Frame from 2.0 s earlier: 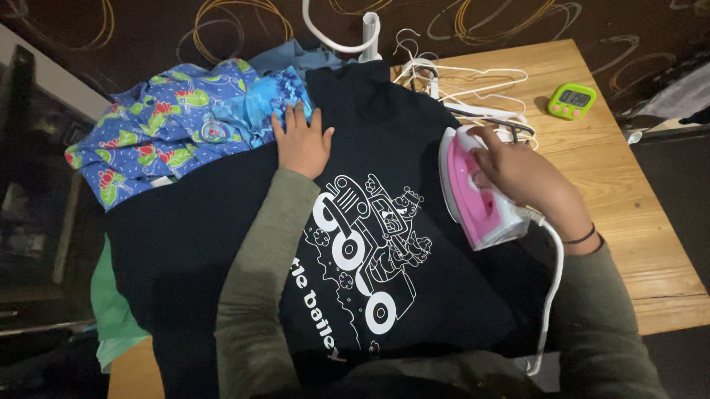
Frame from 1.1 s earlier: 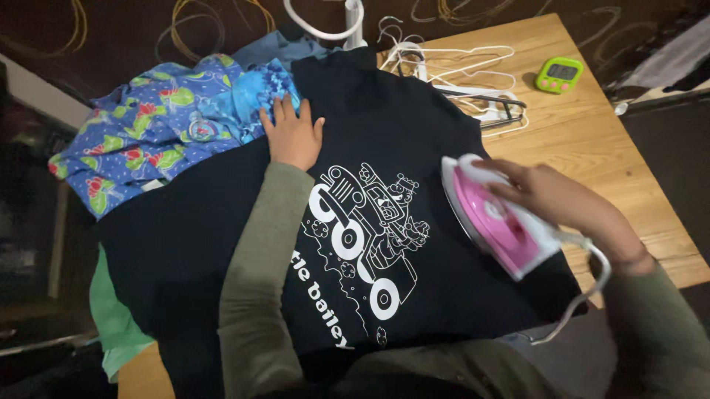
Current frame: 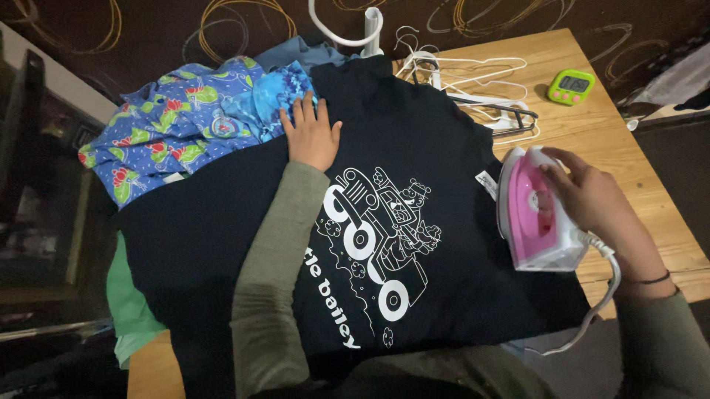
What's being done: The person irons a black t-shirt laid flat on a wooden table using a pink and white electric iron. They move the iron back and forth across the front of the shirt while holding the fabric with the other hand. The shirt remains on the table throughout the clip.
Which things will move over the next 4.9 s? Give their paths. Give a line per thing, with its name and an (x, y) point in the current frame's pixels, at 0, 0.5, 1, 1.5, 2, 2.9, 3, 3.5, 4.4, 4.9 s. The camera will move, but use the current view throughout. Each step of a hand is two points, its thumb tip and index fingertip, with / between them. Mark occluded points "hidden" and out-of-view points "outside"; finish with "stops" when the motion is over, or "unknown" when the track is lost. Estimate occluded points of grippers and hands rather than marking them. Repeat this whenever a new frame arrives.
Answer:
pink and white electric iron: (538, 211) (543, 198) (540, 200) (542, 200) (542, 201) (549, 197) (552, 197) (580, 215) (472, 272) (476, 264)
right hand: (544, 169)/(547, 153) (552, 149)/(553, 138) (553, 151)/(553, 139) (555, 151)/(555, 140) (551, 152)/(554, 139) (555, 162)/(559, 138) (560, 178)/(569, 144) (602, 203)/(617, 162) (482, 278)/(448, 230) (468, 257)/(449, 211)

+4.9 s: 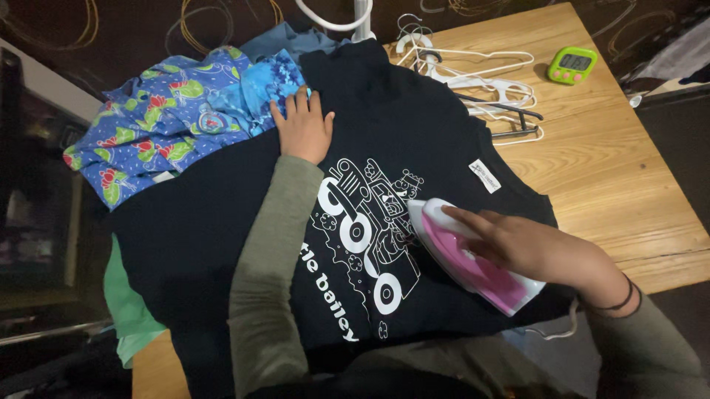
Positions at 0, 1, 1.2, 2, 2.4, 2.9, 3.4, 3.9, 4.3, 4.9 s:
pink and white electric iron: (474, 256) (453, 234) (453, 234) (453, 234) (458, 230) (459, 236) (431, 224) (418, 208) stops
left hand: (332, 114)/(314, 92) (391, 157)/(397, 141) (390, 150)/(395, 134) (452, 228)/(467, 185) (452, 235)/(480, 199) (254, 208)/(216, 179) (195, 209)/(158, 193) (199, 210)/(162, 194) stops
right hand: (464, 252)/(443, 206) (491, 144)/(483, 115) (498, 144)/(492, 130) (504, 132)/(500, 127) (499, 137)/(491, 118) (460, 228)/(444, 189) (431, 207)/(415, 179) (411, 185)/(398, 163) stops

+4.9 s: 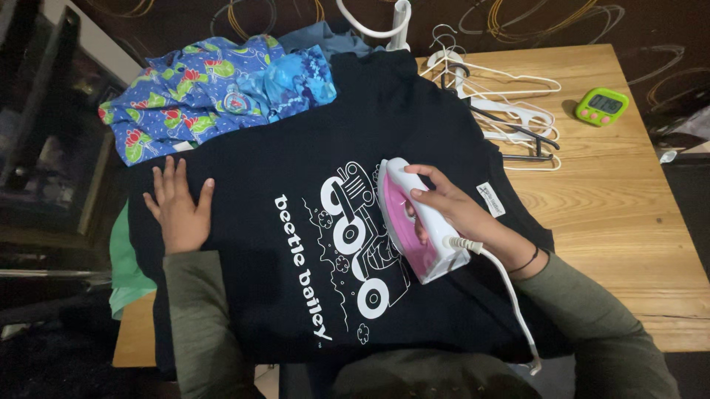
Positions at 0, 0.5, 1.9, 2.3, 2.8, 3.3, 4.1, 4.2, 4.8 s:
pink and white electric iron: (418, 221) (417, 219) (405, 211) (411, 215) (411, 215) (432, 219) (207, 308) (206, 300) (200, 231)
left hand: (211, 182)/(181, 161) (212, 182)/(182, 162) (213, 182)/(185, 163) (213, 184)/(185, 166) (316, 193)/(313, 188) (441, 199)/(414, 186) (211, 309)/(167, 271) (208, 298)/(170, 261) (197, 211)/(175, 181)
right hand: (415, 194)/(405, 173) (406, 209)/(403, 170) (385, 183)/(382, 159) (432, 142)/(413, 136) (451, 140)/(439, 133) (449, 136)/(438, 131) (420, 155)/(417, 143) (402, 174)/(406, 153) (386, 200)/(387, 158)

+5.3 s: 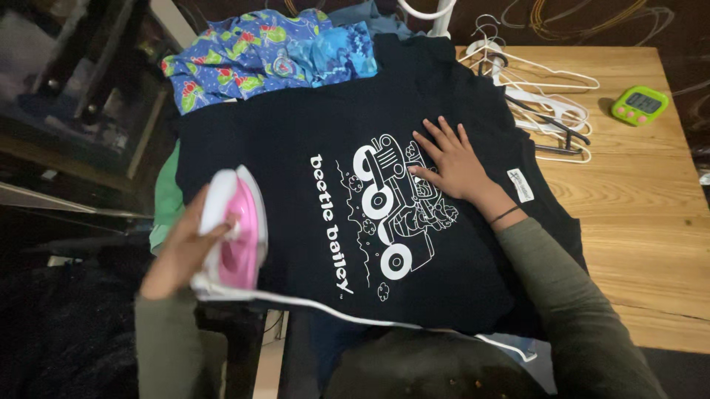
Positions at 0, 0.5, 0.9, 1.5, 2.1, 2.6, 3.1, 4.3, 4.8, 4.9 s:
pink and white electric iron: (231, 235) (242, 214) (241, 178) (245, 234) (251, 195) (245, 189) (244, 284) (244, 234) (259, 271) (265, 253)
left hand: (234, 222)/(224, 190) (246, 199)/(229, 169) (241, 158)/(230, 132) (239, 224)/(217, 189) (251, 175)/(232, 144) (237, 176)/(225, 145) (239, 283)/(222, 242) (242, 225)/(230, 185) (260, 268)/(244, 224) (267, 251)/(252, 206)

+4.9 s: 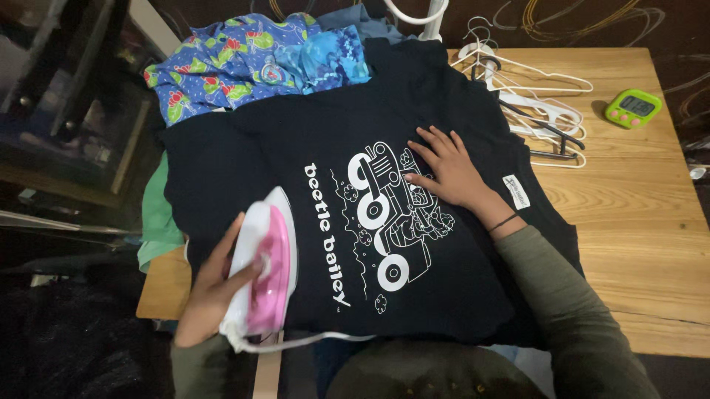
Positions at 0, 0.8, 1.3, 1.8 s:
pink and white electric iron: (260, 266) (289, 175) (321, 258) (341, 209)
left hand: (262, 263)/(245, 216) (282, 163)/(261, 125) (333, 262)/(324, 206) (361, 204)/(330, 159)

